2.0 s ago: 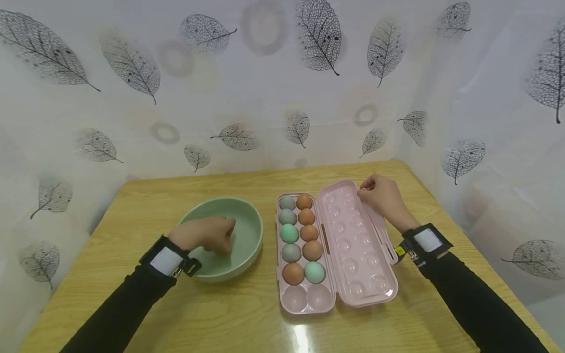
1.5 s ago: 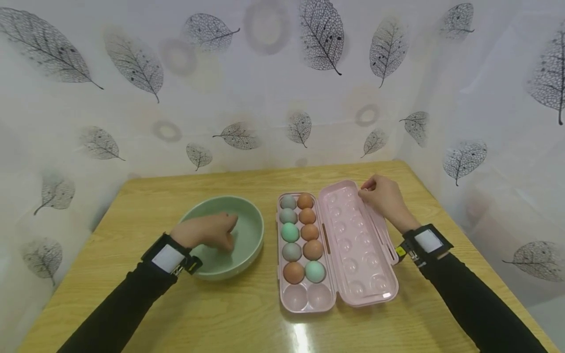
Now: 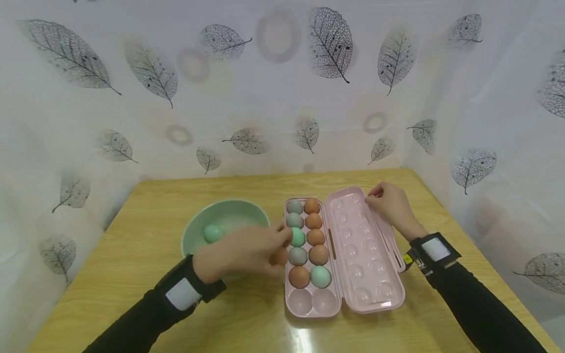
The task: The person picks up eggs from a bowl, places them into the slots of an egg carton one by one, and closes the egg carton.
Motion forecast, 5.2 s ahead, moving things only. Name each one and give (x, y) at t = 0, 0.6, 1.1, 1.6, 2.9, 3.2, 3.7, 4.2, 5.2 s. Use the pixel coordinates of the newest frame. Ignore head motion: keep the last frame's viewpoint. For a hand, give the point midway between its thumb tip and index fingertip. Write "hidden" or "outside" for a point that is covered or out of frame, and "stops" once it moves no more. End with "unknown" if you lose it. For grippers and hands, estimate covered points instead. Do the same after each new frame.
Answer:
brown egg: (278, 257) hidden hidden hidden (298, 300) stops
left hand: (280, 258) (301, 294) (303, 301) (304, 303) unknown

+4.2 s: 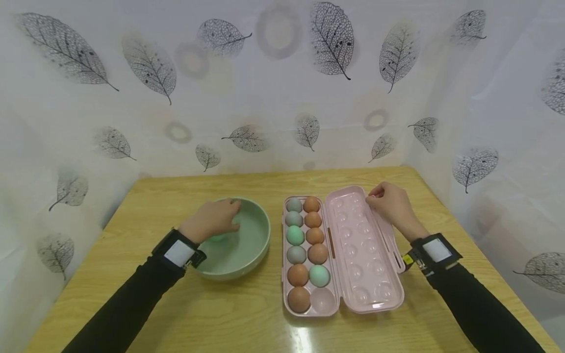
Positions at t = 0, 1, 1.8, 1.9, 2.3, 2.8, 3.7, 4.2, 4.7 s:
mint green egg: hidden hidden (247, 233) (247, 230) (253, 220) (274, 234) (321, 282) (326, 296) (326, 302)
left hand: (238, 219) (236, 235) (248, 235) (249, 232) (252, 224) (275, 238) (320, 285) (327, 300) (328, 308)

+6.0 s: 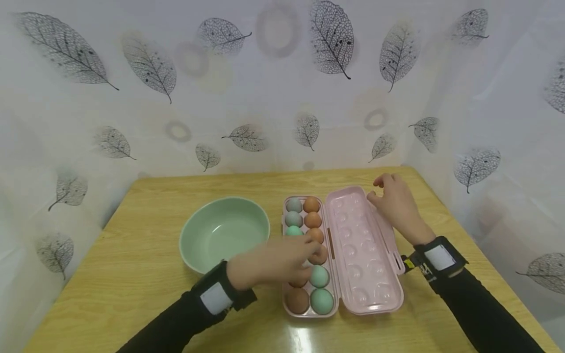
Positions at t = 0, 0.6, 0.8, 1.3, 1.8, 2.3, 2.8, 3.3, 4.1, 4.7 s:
pink plastic egg carton: (338, 254) (338, 254) (336, 252) (311, 249) (303, 250) stops
left hand: (313, 263) (276, 227) (278, 229) (270, 237) (271, 263) (279, 255) (281, 258) (282, 253) (286, 245) (285, 233)
right hand: (373, 191) (375, 217) (367, 205) (318, 211) (294, 227) (292, 233) stops

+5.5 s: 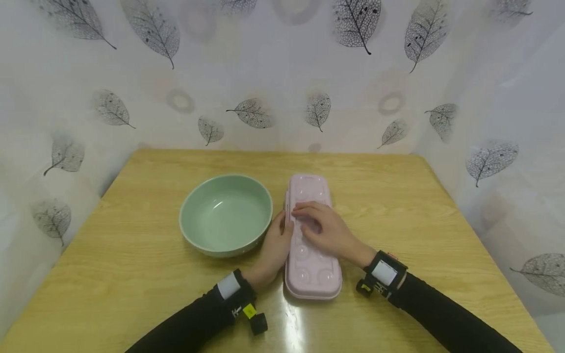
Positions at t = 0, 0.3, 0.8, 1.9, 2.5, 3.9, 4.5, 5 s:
left hand: (290, 214) (290, 215) (290, 214) (299, 207) stops

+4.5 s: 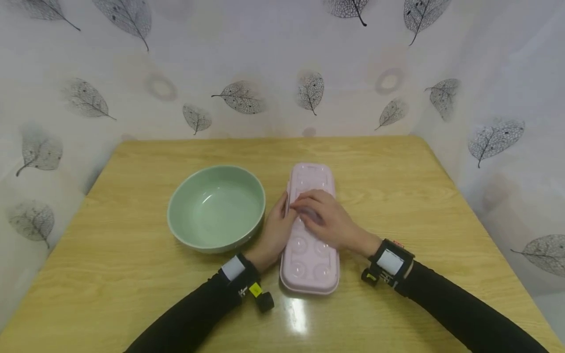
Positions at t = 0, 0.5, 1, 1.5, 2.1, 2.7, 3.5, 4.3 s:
left hand: (291, 197) (291, 200) (291, 200) (283, 245) (286, 250) (285, 251) (290, 250) (285, 219)

